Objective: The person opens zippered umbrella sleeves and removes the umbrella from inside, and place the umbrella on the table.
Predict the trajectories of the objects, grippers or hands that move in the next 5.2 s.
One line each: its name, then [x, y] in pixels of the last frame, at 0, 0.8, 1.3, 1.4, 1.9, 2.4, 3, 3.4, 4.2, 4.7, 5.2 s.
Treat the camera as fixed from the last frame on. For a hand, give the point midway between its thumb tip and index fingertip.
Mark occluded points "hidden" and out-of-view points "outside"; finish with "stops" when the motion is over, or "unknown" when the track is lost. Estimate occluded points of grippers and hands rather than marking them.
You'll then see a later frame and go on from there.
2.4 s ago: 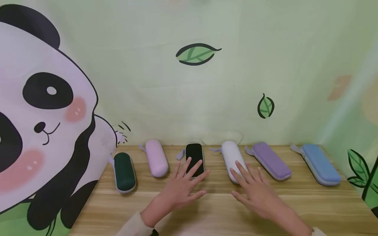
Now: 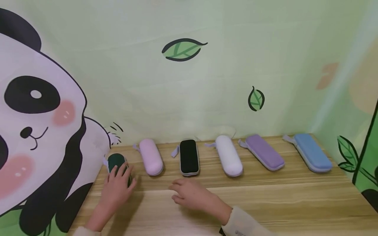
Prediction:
dark green zippered umbrella case: [119, 170] [120, 173] [119, 174] [119, 174] [125, 178] [131, 187] [147, 198] [177, 199] [189, 199] [189, 200] [188, 203]
left hand: [137, 168] [128, 159] [124, 161] [125, 161] [132, 167] [136, 179] [151, 192] [179, 193] [190, 196] [190, 196] [187, 200]
right hand: [171, 186] [163, 183] [164, 180] [164, 180] [165, 180] [166, 178] [177, 179] [192, 176] [197, 180] [199, 180] [200, 182]

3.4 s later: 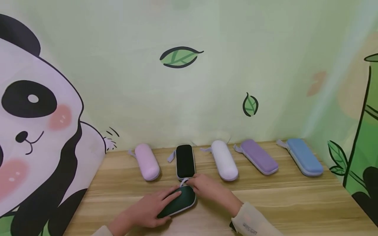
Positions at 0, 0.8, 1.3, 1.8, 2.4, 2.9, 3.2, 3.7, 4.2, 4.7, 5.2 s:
dark green zippered umbrella case: [174, 203] [186, 204] [185, 204] [184, 207] [185, 206] [191, 198] [197, 197] stops
left hand: [176, 197] [186, 200] [187, 200] [183, 204] [185, 205] [192, 196] [198, 195] stops
right hand: [188, 180] [193, 184] [195, 184] [196, 186] [197, 184] [205, 176] [209, 175] [215, 169] [208, 176] stops

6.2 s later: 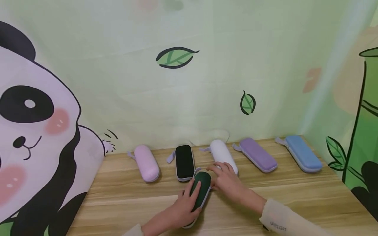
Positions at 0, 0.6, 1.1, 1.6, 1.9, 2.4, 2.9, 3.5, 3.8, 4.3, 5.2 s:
dark green zippered umbrella case: [197, 198] [195, 195] [193, 189] [194, 189] [194, 189] [198, 196] [199, 203] [201, 196] [201, 194] [201, 194] [198, 190]
left hand: [199, 189] [199, 199] [199, 191] [200, 190] [199, 190] [203, 196] [199, 197] [203, 186] [203, 187] [203, 188] [200, 183]
right hand: [208, 182] [204, 177] [202, 181] [203, 183] [203, 188] [209, 189] [208, 187] [211, 180] [216, 179] [220, 181] [221, 189]

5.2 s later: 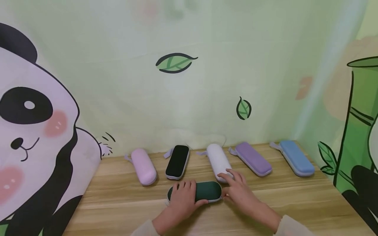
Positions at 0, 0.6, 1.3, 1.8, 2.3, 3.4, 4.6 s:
dark green zippered umbrella case: [195, 193] [195, 198] [194, 195] [193, 195] [192, 195] [189, 207] [191, 198]
left hand: [197, 186] [192, 199] [191, 193] [186, 193] [187, 193] [204, 200] [202, 201]
right hand: [218, 192] [215, 187] [206, 191] [192, 201] [194, 198] [205, 174] [205, 176]

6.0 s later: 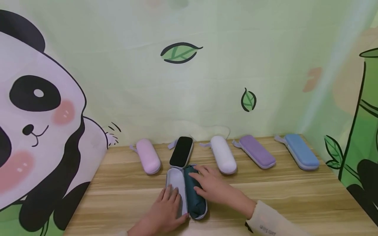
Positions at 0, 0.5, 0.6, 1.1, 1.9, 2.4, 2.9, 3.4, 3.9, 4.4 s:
dark green zippered umbrella case: [185, 193] [186, 192] [186, 193] [186, 192] [184, 193] [179, 193] [179, 194] [177, 195] [179, 195] [172, 195]
dark green folded umbrella: [195, 192] [198, 191] [199, 191] [200, 190] [202, 185] [208, 189] [207, 190] [206, 191] [207, 189] [203, 190]
left hand: [183, 197] [183, 197] [183, 197] [183, 197] [182, 198] [177, 198] [177, 199] [192, 177] [202, 175] [197, 179]
right hand: [189, 176] [188, 178] [190, 176] [192, 175] [193, 167] [198, 172] [198, 174] [202, 166] [213, 158] [212, 158]

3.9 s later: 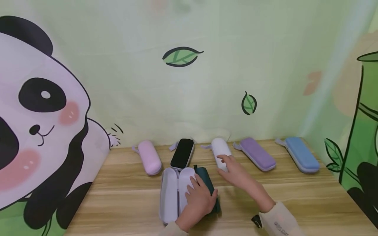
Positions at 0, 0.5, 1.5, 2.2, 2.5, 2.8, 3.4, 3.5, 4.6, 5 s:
dark green zippered umbrella case: [179, 195] [172, 196] [152, 202] [111, 211] [96, 200] [99, 181] [105, 163] [105, 163] [108, 160] [108, 164]
dark green folded umbrella: [207, 191] [203, 191] [187, 197] [147, 202] [131, 192] [130, 177] [131, 161] stops
left hand: [203, 176] [197, 180] [183, 187] [146, 192] [132, 182] [132, 170] [135, 154] [134, 154] [134, 152] [140, 145]

